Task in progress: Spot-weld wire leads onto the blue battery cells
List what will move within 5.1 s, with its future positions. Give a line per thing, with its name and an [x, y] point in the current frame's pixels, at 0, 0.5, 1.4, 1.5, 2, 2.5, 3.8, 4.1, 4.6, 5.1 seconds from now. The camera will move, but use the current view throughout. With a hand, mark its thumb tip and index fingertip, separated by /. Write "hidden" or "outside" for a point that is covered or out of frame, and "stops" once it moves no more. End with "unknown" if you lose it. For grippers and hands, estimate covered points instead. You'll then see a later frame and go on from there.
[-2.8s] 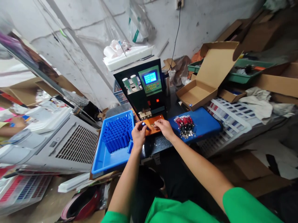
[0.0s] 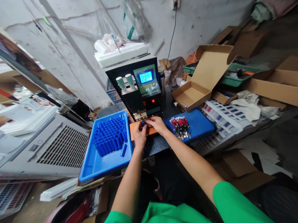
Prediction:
red and black wire lead: [146, 121] [148, 127] [147, 129] [147, 129] [152, 124] [152, 121] [145, 120] stops
left hand: [147, 124]/[146, 121] [144, 130]/[144, 128] [147, 130]/[148, 131] [146, 131]/[147, 131] [150, 130]/[149, 122] [148, 124]/[147, 125] [145, 124]/[146, 122] stops
right hand: [145, 120]/[147, 123] [147, 121]/[151, 124] [147, 129]/[148, 130] [147, 128]/[148, 129] [151, 119]/[154, 123] [151, 118]/[154, 122] [144, 119]/[146, 122] stops

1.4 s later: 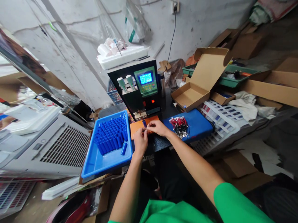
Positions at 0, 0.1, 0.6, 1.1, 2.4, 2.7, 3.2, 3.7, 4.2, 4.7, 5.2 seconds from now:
blue battery cell: [145, 123] [145, 123] [147, 126] [144, 123] [143, 122] [143, 122] [143, 123] [143, 123] [143, 123] [150, 121] [184, 101]
red and black wire lead: [147, 128] [147, 128] [151, 124] [152, 120] [145, 120] [145, 120] [145, 120] [145, 120] [146, 121] [148, 123] [183, 99]
left hand: [147, 130]/[148, 130] [146, 130]/[147, 130] [150, 130]/[149, 122] [148, 124]/[147, 125] [145, 124]/[146, 122] [145, 124]/[146, 122] [145, 124]/[146, 121] [145, 124]/[146, 121] [146, 125]/[147, 122] [148, 126]/[144, 122] [149, 124]/[148, 123]
right hand: [147, 128]/[148, 129] [147, 127]/[148, 128] [151, 119]/[154, 123] [151, 117]/[154, 122] [144, 119]/[146, 121] [144, 119]/[146, 121] [143, 119]/[146, 121] [143, 119]/[146, 121] [144, 118]/[146, 122] [149, 119]/[149, 122] [182, 97]/[183, 99]

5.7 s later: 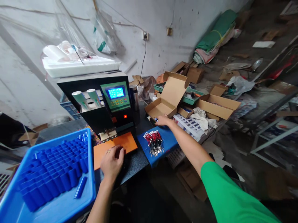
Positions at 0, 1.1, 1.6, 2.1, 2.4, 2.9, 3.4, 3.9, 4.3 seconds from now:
blue battery cell: [81, 187] [81, 187] [81, 187] [81, 187] [81, 187] [81, 187] [81, 187] [85, 188] [84, 179]
red and black wire lead: hidden [157, 131] [162, 127] [149, 135] [132, 155] [124, 162] [115, 175] [124, 170] [134, 158]
left hand: [123, 149]/[121, 147] [123, 150]/[121, 147] [123, 151]/[122, 147] [131, 157]/[131, 154] [133, 165]/[131, 161] [125, 170]/[126, 169] [114, 178]/[116, 180] [84, 194]/[83, 194] [91, 176]/[90, 174]
right hand: [156, 123]/[156, 122] [158, 131]/[158, 131] [160, 123]/[162, 128] [148, 128]/[149, 132] [129, 145]/[132, 149] [122, 153]/[126, 157] [114, 176]/[116, 177] [121, 171]/[121, 174] [132, 157]/[133, 160]

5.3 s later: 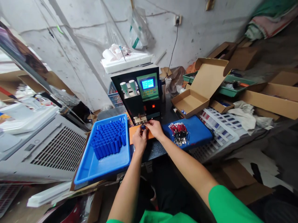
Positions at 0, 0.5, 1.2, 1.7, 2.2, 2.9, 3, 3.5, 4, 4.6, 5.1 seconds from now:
blue battery cell: [143, 127] [142, 127] [143, 127] [143, 128] [145, 128] [145, 128] [145, 128] [146, 133] [143, 128] stops
red and black wire lead: [146, 124] [146, 124] [146, 124] [147, 127] [149, 128] [148, 132] [148, 132] [152, 128] [150, 127] [145, 125] [145, 124]
left hand: [145, 129]/[144, 127] [145, 129]/[144, 127] [145, 129]/[145, 126] [146, 129]/[145, 127] [144, 138]/[145, 138] [146, 134]/[146, 134] [146, 135]/[146, 133] [148, 135]/[147, 128] [146, 129]/[146, 128] [145, 129]/[143, 124] [145, 129]/[142, 124]
right hand: [145, 123]/[145, 125] [143, 123]/[144, 126] [144, 123]/[144, 126] [146, 126]/[150, 130] [148, 125]/[151, 130] [147, 130]/[149, 131] [148, 128]/[150, 129] [151, 123]/[152, 126] [149, 123]/[151, 127] [144, 123]/[146, 126] [144, 123]/[146, 127]

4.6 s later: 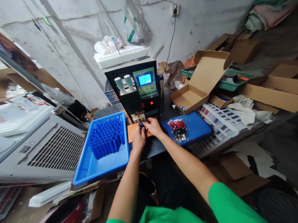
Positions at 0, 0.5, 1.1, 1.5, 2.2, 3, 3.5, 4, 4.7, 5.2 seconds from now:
blue battery cell: [141, 125] [141, 125] [141, 125] [141, 125] [142, 126] [153, 164] [147, 165] [148, 163] [158, 141] [185, 98]
red and black wire lead: [143, 123] [143, 122] [143, 122] [143, 122] [144, 124] [153, 148] [147, 150] [148, 148] [148, 132] [190, 97]
left hand: [143, 127]/[141, 122] [143, 127]/[140, 121] [143, 127]/[141, 122] [143, 127]/[141, 122] [144, 127]/[145, 126] [155, 166]/[151, 160] [149, 168]/[145, 162] [150, 166]/[145, 160] [153, 145]/[150, 140] [154, 143]/[154, 141]

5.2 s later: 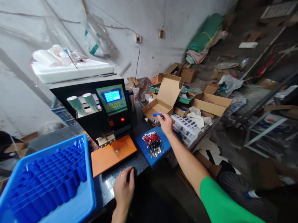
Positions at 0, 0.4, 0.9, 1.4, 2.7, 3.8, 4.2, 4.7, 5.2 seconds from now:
blue battery cell: [157, 115] [152, 118] [152, 120] hidden [155, 121] [156, 124] stops
red and black wire lead: hidden hidden hidden hidden hidden [158, 130] [161, 123] [130, 162] [116, 188]
left hand: [132, 171]/[131, 168] [133, 171]/[132, 168] [133, 171]/[132, 168] [133, 170]/[132, 168] [134, 170]/[133, 168] [134, 170]/[133, 168] [132, 170]/[131, 167] [131, 170]/[132, 168] [118, 190]/[122, 191]
right hand: [158, 116]/[157, 113] [151, 117]/[153, 118] [151, 125]/[153, 121] [149, 120]/[154, 119] [152, 117]/[155, 120] [158, 128]/[158, 132] [161, 119]/[160, 121] [131, 154]/[131, 157] [116, 187]/[118, 187]

